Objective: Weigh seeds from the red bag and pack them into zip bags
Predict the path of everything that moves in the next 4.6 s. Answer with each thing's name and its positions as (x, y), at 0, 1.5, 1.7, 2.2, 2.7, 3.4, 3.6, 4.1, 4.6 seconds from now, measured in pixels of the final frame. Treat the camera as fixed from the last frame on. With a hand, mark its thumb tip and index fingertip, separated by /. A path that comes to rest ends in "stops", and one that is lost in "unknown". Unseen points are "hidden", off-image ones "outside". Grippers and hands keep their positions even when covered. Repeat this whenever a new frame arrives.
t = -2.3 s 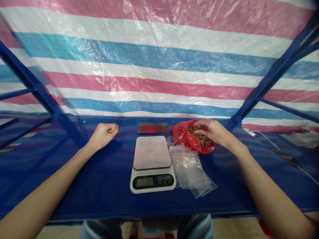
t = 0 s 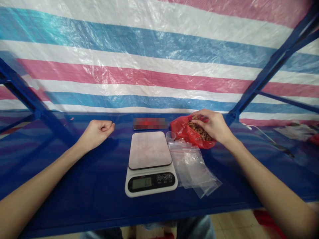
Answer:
left hand: (115, 126)/(100, 129) (120, 126)/(105, 130) stops
right hand: (192, 119)/(190, 118) (189, 118)/(188, 115) (180, 125)/(178, 123) (173, 134)/(169, 132) (173, 135)/(167, 134) (173, 134)/(166, 131) (173, 135)/(167, 132) (169, 134)/(171, 132) (199, 115)/(193, 113)

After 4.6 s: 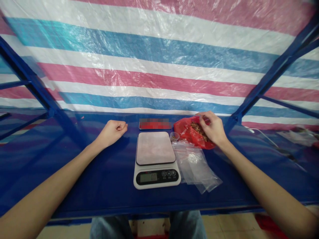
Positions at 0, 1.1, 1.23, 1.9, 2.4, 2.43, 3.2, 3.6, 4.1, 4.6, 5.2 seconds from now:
left hand: (128, 126)/(116, 129) (114, 126)/(104, 129) (116, 126)/(105, 129) (124, 125)/(112, 129) (123, 126)/(112, 129) (124, 126)/(112, 129) (127, 127)/(115, 131) (129, 128)/(117, 133) stops
right hand: (201, 117)/(196, 116) (196, 127)/(190, 124) (196, 126)/(190, 125) (195, 125)/(191, 126) (199, 120)/(195, 123) (199, 120)/(196, 122) (184, 127)/(179, 129) (176, 134)/(173, 136) (176, 133)/(172, 134) (176, 131)/(173, 132) (180, 135)/(178, 135)

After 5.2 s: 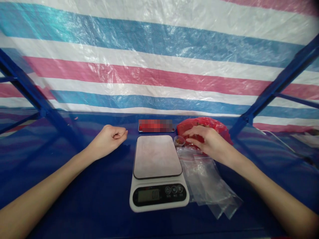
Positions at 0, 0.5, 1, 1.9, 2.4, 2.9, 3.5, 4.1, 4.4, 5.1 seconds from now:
right hand: (186, 139)/(183, 139) (183, 144)/(181, 145) (186, 135)/(186, 138) (201, 129)/(199, 130) (200, 123)/(197, 124) (180, 142)/(174, 144) (178, 140)/(171, 133) (177, 141)/(173, 139) (176, 141)/(174, 140) (179, 140)/(176, 140)

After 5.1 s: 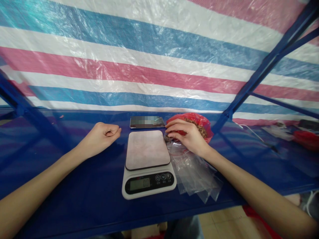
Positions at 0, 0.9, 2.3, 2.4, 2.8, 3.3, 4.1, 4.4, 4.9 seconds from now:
right hand: (168, 133)/(165, 134) (192, 123)/(189, 122) (192, 126)/(188, 126) (192, 126)/(188, 127) (190, 128)/(183, 123) (189, 127)/(181, 124) (190, 122)/(188, 124) (192, 118)/(189, 120) (174, 128)/(173, 130)

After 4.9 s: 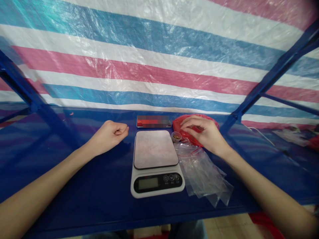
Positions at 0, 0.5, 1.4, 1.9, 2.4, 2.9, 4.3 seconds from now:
right hand: (183, 128)/(181, 131) (176, 135)/(174, 137) (176, 134)/(175, 136) (176, 135)/(175, 138) (178, 135)/(176, 137) (175, 134)/(175, 135) (197, 130)/(189, 125)

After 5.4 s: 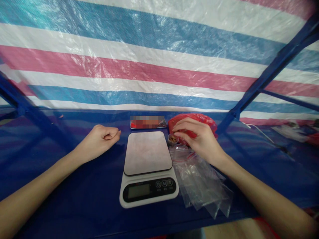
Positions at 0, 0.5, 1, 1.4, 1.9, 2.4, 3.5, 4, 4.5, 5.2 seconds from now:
right hand: (176, 131)/(173, 134) (172, 138)/(169, 140) (172, 139)/(170, 139) (172, 140)/(169, 139) (173, 140)/(171, 140) (173, 142)/(172, 140) (183, 133)/(171, 131) (170, 146)/(164, 136) (168, 145)/(166, 143) (169, 143)/(167, 145)

